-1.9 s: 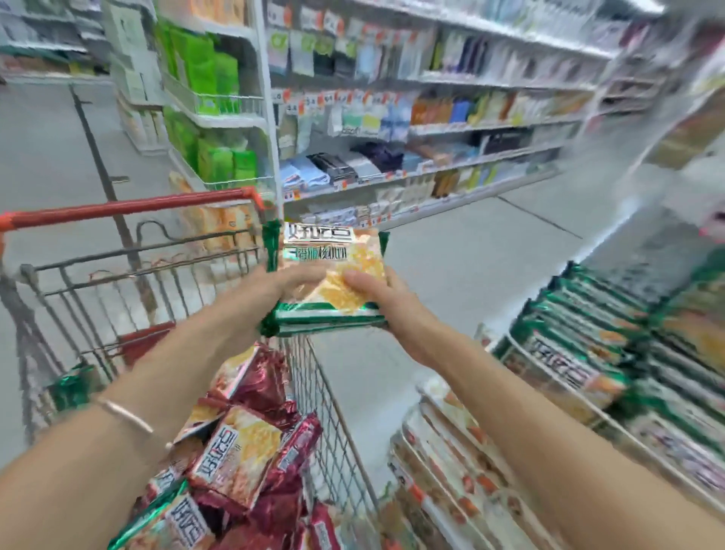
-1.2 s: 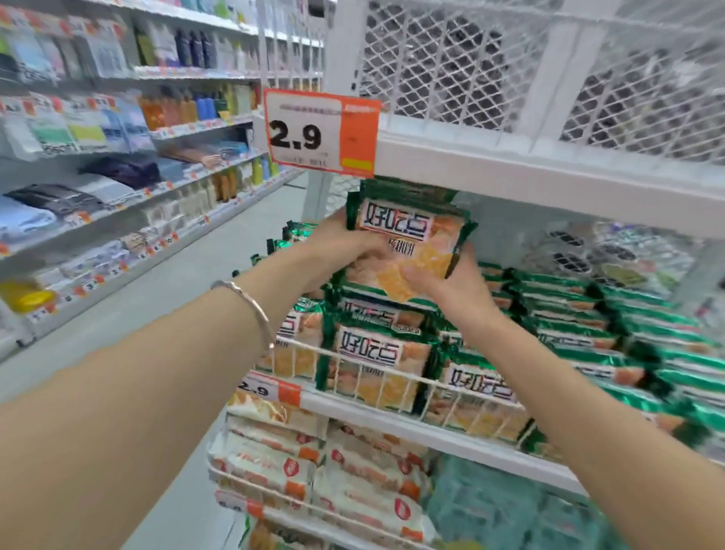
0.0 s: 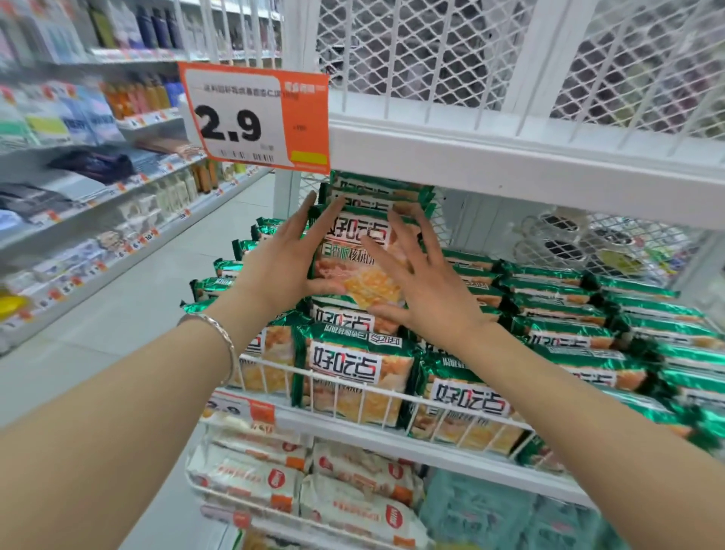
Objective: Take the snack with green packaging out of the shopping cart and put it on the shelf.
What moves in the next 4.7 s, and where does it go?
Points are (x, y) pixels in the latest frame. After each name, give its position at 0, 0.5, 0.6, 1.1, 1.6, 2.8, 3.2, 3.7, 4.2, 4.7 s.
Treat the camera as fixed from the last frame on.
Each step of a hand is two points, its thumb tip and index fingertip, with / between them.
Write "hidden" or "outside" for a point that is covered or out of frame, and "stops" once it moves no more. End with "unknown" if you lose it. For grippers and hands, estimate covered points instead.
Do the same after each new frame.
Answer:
green biscuit pack: outside outside outside outside outside hidden hidden hidden outside (418, 333)
green biscuit pack: outside outside outside outside outside outside outside outside outside (437, 321)
left hand: (352, 292)/(342, 196) (99, 340)/(58, 295) outside outside outside unknown
right hand: (367, 310)/(367, 234) (227, 346)/(218, 309) (150, 397)/(142, 366) outside outside outside outside outside outside (457, 372)/(465, 293)

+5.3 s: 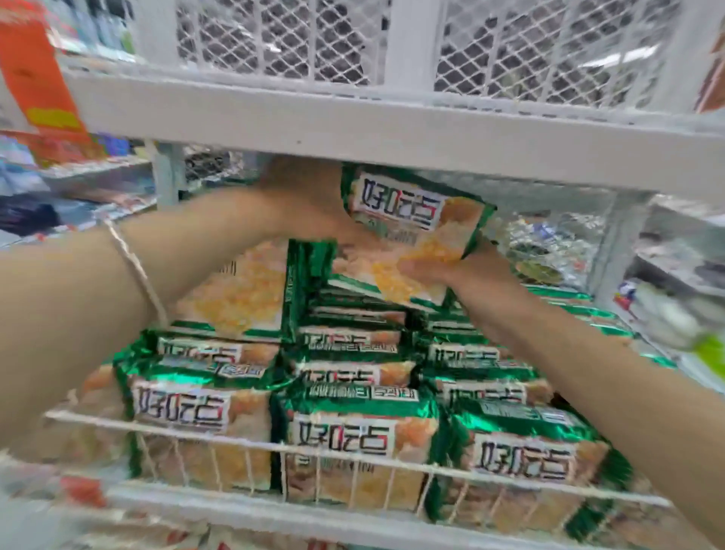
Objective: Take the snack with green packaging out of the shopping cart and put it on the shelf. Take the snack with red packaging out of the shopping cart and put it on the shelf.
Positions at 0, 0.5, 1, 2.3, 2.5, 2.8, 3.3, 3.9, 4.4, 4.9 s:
green biscuit pack: (402, 236) (365, 240) (365, 246) hidden hidden hidden hidden hidden hidden hidden
green biscuit pack: (406, 240) (369, 251) (369, 258) hidden hidden hidden hidden hidden hidden hidden
left hand: (396, 255)/(377, 221) (333, 274)/(362, 183) (328, 283)/(355, 182) unknown
right hand: (387, 271)/(417, 234) (381, 293)/(386, 201) (387, 295)/(387, 216) outside outside outside unknown

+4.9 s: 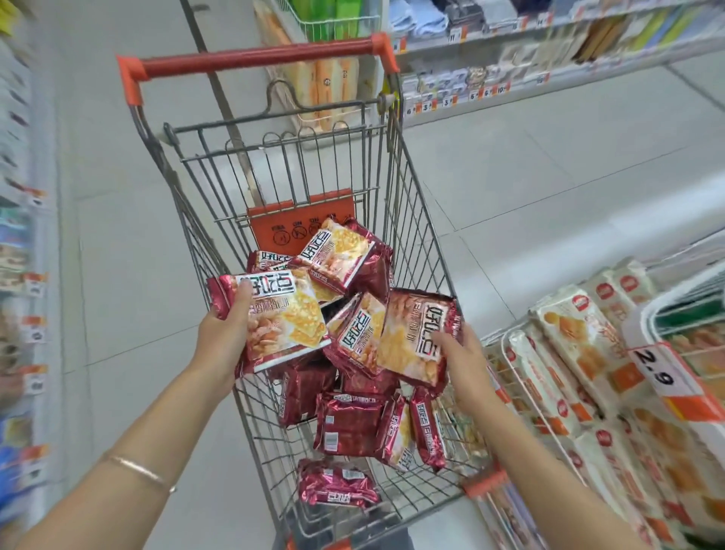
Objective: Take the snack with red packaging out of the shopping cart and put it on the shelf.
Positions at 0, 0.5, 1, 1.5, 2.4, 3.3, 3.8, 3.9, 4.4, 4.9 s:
red biscuit pack: (274, 316) (343, 286) outside hidden outside hidden hidden hidden hidden hidden
red biscuit pack: (417, 338) (402, 313) outside hidden hidden hidden hidden hidden hidden hidden
left hand: (247, 277)/(257, 299) (370, 246)/(338, 287) unknown
right hand: (433, 332)/(433, 326) (385, 253)/(388, 266) unknown

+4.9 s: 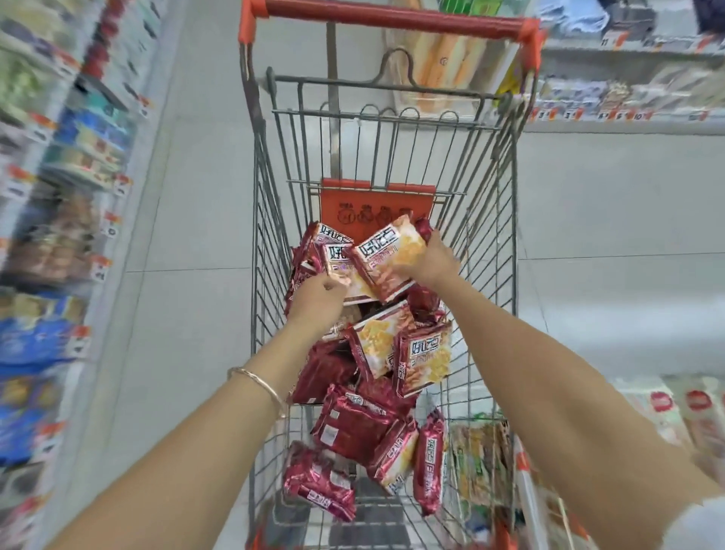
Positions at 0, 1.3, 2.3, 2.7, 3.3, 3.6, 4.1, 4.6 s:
red biscuit pack: (389, 256) (351, 308) hidden hidden hidden hidden hidden hidden
red biscuit pack: (424, 357) (434, 332) hidden hidden hidden hidden hidden hidden
left hand: (342, 282)/(345, 290) (358, 259)/(362, 287) unknown
right hand: (385, 271)/(432, 241) (441, 277)/(439, 286) unknown

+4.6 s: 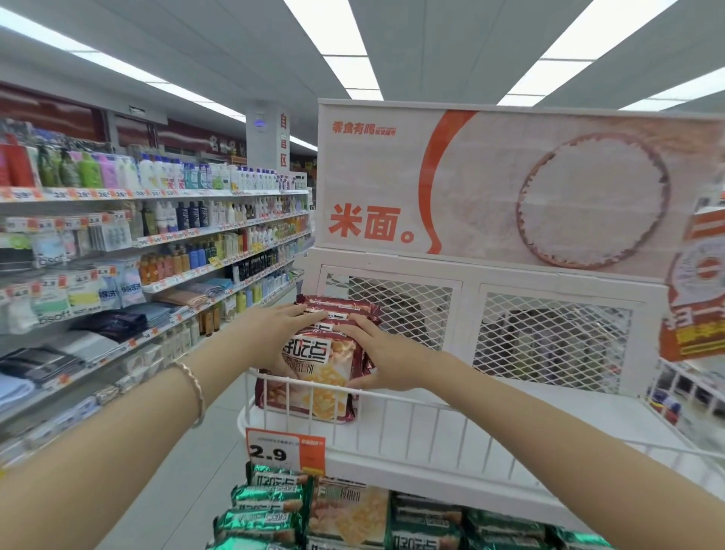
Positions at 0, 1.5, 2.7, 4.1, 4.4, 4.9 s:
red biscuit pack: (319, 357) hidden hidden hidden (316, 324) (316, 324)
red biscuit pack: (310, 372) hidden hidden (297, 397) stops
red biscuit pack: outside outside outside outside outside (316, 356)
red biscuit pack: outside outside outside outside outside (322, 325)
left hand: (302, 385)/(329, 308) outside outside outside (48, 529)/outside (292, 307)/(285, 330)
right hand: (343, 390)/(336, 324) outside outside outside outside/(224, 456) (324, 315)/(372, 283)

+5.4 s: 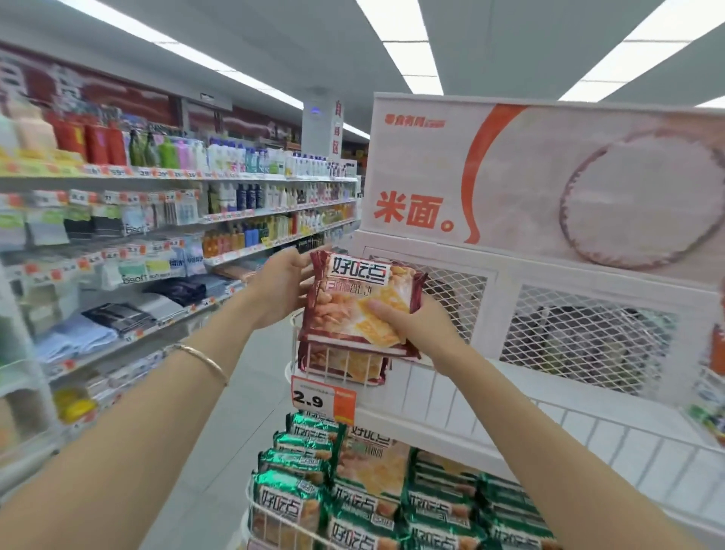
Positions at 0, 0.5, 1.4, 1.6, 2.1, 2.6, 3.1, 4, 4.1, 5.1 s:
red biscuit pack: (346, 318) (350, 348) (348, 346) (348, 346) (348, 346) (348, 346) hidden hidden hidden hidden
red biscuit pack: (362, 303) (483, 298) (458, 328) (446, 330) (450, 326) (431, 348) hidden hidden hidden hidden
left hand: (309, 270)/(334, 263) (359, 323)/(362, 302) (439, 312)/(452, 280) (429, 310)/(443, 290) (409, 285)/(404, 275) (160, 348)/(160, 351) outside outside outside outside
right hand: (366, 303)/(383, 306) (491, 298)/(484, 300) (471, 342)/(465, 330) (464, 345)/(469, 339) (485, 322)/(496, 325) (241, 327)/(263, 315) outside outside outside outside

